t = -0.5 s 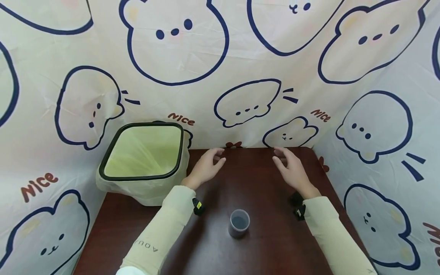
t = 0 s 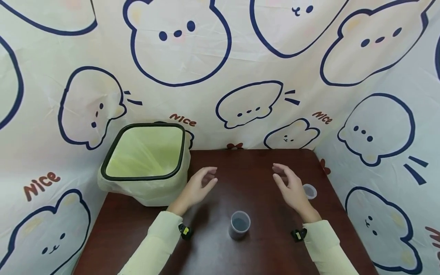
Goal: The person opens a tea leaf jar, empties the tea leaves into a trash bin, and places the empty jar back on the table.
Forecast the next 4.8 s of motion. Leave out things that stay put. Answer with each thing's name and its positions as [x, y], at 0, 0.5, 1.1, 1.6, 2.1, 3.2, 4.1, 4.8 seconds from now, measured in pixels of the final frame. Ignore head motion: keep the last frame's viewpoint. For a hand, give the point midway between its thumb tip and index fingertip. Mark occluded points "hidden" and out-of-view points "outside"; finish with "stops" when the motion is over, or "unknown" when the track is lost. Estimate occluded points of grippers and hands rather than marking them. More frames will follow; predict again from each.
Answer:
clear plastic tea jar with lid: [239, 225] [239, 225] [239, 225] [239, 225] [239, 225] [231, 222] stops
left hand: [213, 175] [205, 196] [206, 210] [213, 219] [217, 224] [220, 224] [224, 225] [226, 228]
right hand: [269, 170] [261, 191] [245, 208] [236, 219] [234, 221] [233, 215] stops

